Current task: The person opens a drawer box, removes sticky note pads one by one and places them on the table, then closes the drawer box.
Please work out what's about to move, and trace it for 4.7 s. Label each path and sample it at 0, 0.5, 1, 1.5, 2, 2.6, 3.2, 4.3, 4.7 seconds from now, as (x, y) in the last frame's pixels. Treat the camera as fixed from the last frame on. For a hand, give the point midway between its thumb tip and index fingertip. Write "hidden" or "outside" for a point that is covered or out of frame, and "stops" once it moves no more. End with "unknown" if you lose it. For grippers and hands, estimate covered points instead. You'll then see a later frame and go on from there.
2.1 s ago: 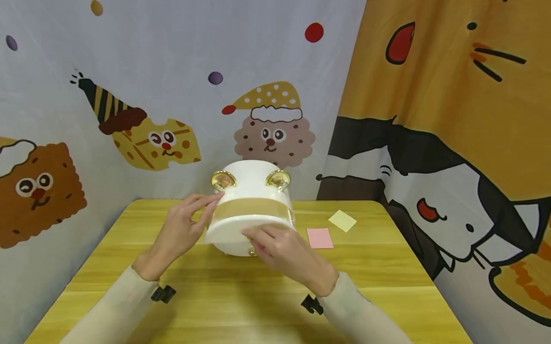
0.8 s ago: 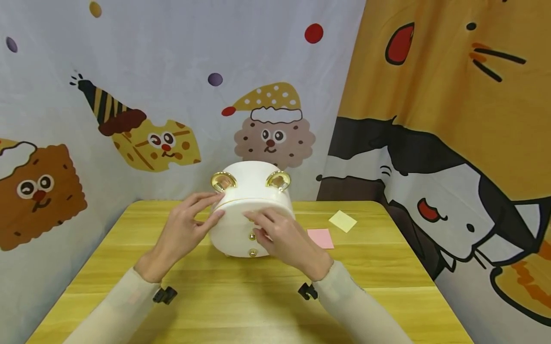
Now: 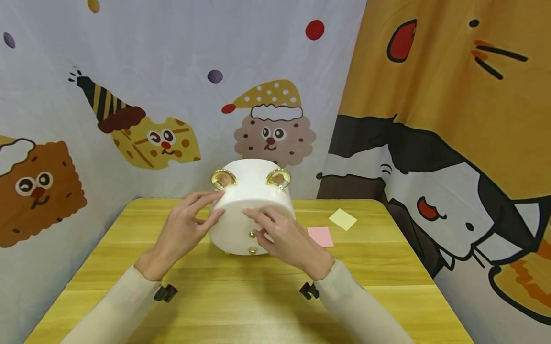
white rectangular drawer with gold knob: (249, 233) (249, 233) (249, 233) (249, 233) (249, 235) (250, 235) (251, 238) (251, 241) (251, 244)
right hand: (251, 224) (252, 237) (250, 240) (251, 240) (252, 240) (251, 245) (252, 250) (253, 260) (253, 265)

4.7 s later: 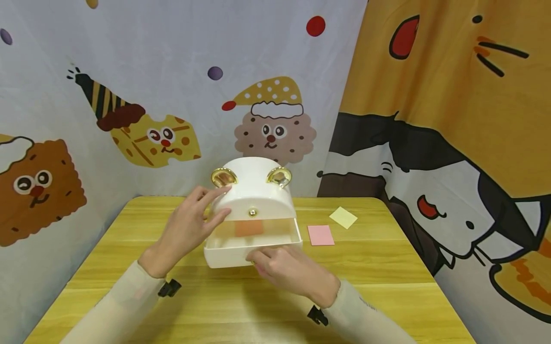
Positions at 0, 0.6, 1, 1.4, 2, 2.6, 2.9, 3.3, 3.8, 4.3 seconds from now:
white rectangular drawer with gold knob: (252, 243) (253, 246) (253, 247) (253, 249) (253, 252) (253, 255) (253, 256) stops
right hand: (254, 263) (255, 269) (255, 272) (255, 275) (255, 281) (255, 285) (253, 288) (253, 291) stops

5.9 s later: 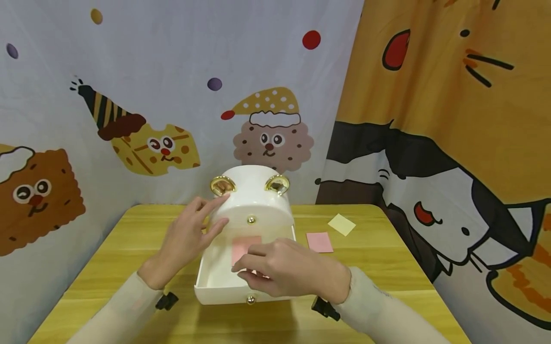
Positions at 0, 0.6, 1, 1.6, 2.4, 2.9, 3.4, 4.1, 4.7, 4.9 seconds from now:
pink sticky note pad: (245, 247) (245, 247) (245, 247) (245, 247) (242, 254) (242, 258) (243, 262) (244, 264) stops
right hand: (242, 275) (235, 255) (233, 254) (232, 257) (236, 266) (237, 264) (239, 267) (242, 271) stops

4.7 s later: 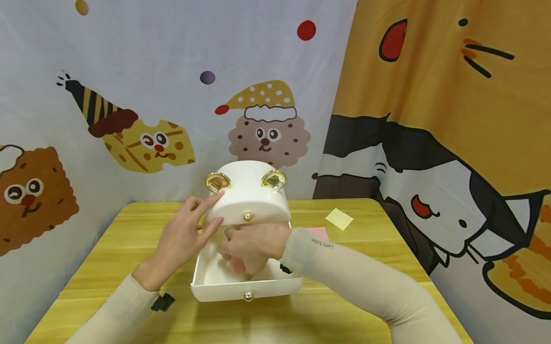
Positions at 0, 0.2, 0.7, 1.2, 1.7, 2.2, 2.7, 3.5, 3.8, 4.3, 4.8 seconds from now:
pink sticky note pad: (238, 263) (238, 263) (236, 261) (238, 257) (237, 254) (240, 253) (250, 249) (279, 237) (292, 233) (303, 230) (312, 230)
right hand: (237, 270) (237, 270) (234, 267) (235, 262) (236, 259) (236, 257) (244, 254) (273, 242) (287, 238) (299, 235) (305, 235)

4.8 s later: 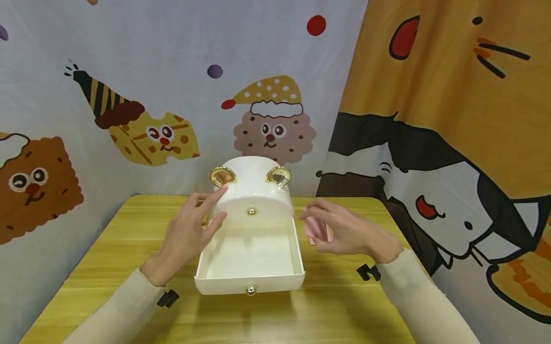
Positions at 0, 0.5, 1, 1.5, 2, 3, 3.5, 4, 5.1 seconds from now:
pink sticky note pad: (316, 227) (323, 226) (331, 227) (336, 228) (340, 229) (343, 233) (342, 236) stops
right hand: (309, 232) (315, 230) (325, 231) (329, 231) (334, 232) (340, 238) (339, 241) stops

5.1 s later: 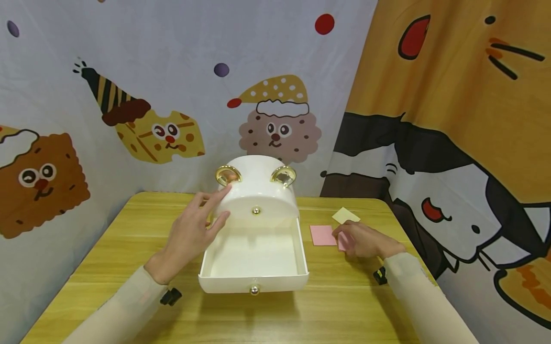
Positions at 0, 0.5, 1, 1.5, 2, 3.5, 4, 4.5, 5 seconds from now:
right hand: (343, 246) (343, 244) (341, 241) (340, 240) (340, 237) (322, 242) (313, 249) (298, 262) (284, 280)

